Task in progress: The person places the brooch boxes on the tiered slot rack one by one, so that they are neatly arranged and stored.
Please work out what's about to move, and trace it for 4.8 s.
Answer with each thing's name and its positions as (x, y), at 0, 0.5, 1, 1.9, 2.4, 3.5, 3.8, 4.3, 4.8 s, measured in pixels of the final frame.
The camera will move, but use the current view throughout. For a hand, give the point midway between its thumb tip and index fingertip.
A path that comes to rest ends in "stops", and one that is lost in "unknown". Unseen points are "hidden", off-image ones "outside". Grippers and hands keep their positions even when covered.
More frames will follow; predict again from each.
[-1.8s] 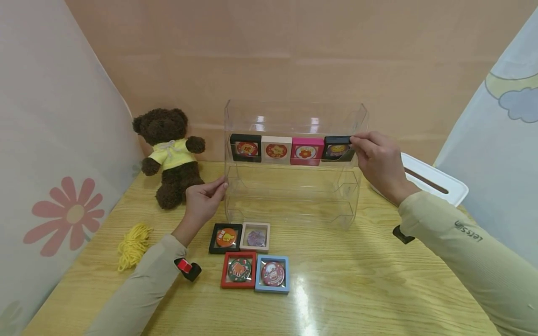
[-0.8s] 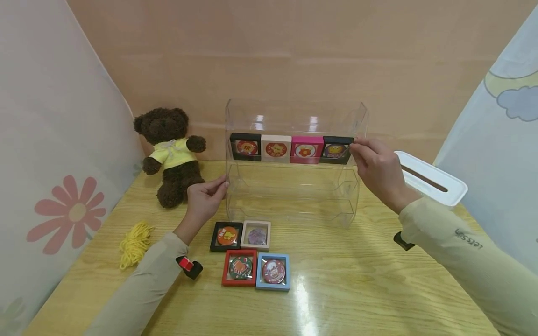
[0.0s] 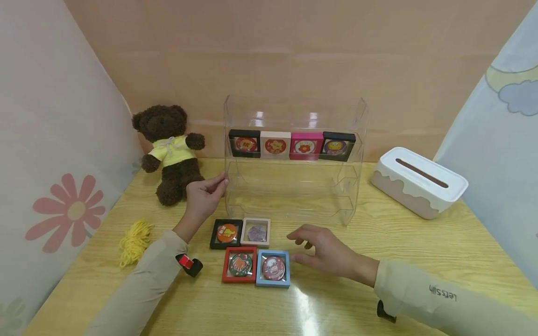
light blue brooch box: (273, 268) (273, 267) (275, 268) (283, 272) (290, 267) (301, 209) (291, 190) (278, 174) (267, 168)
right hand: (293, 251) (286, 269) (287, 272) (298, 270) (306, 264) (321, 208) (311, 189) (296, 172) (283, 165)

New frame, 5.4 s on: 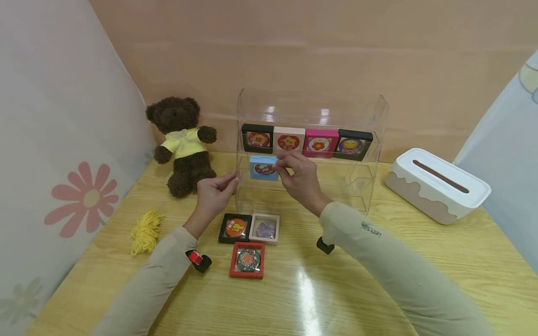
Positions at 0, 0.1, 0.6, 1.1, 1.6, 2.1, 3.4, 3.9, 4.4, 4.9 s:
right hand: (278, 166) (277, 167) (270, 168) (268, 168) (275, 175) (281, 214) (277, 230) stops

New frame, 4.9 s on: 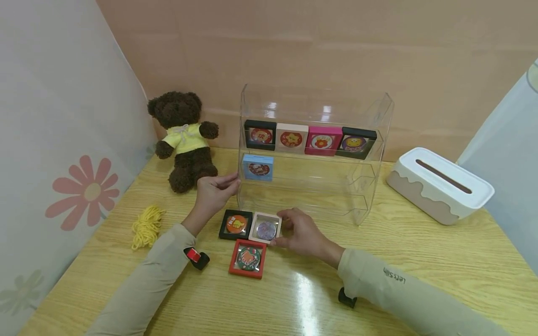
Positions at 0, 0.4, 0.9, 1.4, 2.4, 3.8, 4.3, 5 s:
beige box with purple brooch: (266, 229) (267, 227) (268, 225) (270, 215) (286, 187) (291, 167) (289, 171) (288, 171)
right hand: (277, 231) (279, 230) (281, 222) (284, 212) (305, 184) (307, 163) (302, 166) (303, 166)

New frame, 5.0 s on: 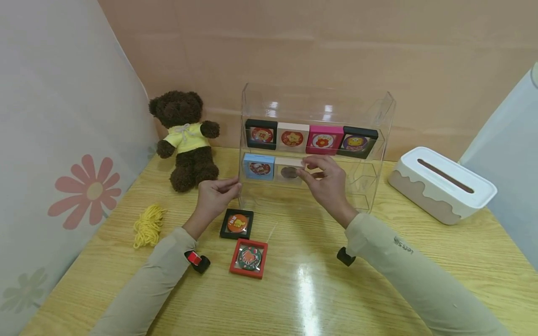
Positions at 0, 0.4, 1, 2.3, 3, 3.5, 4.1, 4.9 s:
red brooch box: (249, 259) (249, 259) (249, 259) (249, 258) (254, 261) (266, 259) (285, 249) (307, 222)
right hand: (304, 165) (312, 168) (287, 217) (261, 258) (266, 263) (281, 259) (300, 245) (326, 218)

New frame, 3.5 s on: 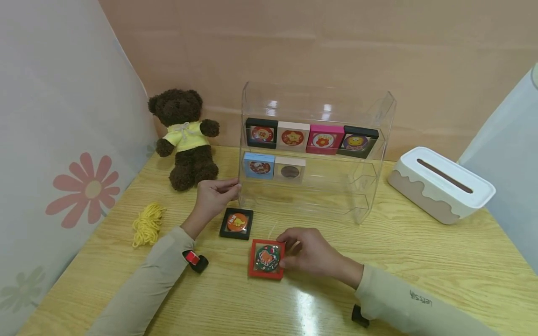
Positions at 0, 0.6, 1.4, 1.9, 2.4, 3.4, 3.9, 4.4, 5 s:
red brooch box: (266, 259) (285, 249) (308, 221) (315, 204) (325, 185) (327, 169) (323, 171) stops
right hand: (281, 259) (300, 244) (327, 218) (337, 200) (348, 178) (349, 161) (344, 164) (340, 169) (329, 178)

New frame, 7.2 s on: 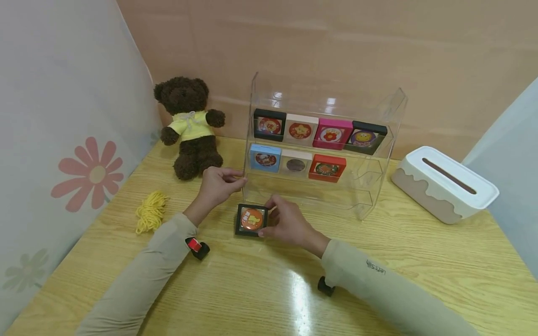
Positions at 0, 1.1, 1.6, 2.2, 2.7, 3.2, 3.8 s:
black box with orange brooch: (251, 220) (292, 224) (323, 214) (353, 191) (373, 165) (378, 151) (369, 162)
right hand: (264, 223) (311, 223) (346, 212) (381, 190) (404, 165) (409, 151) (395, 157)

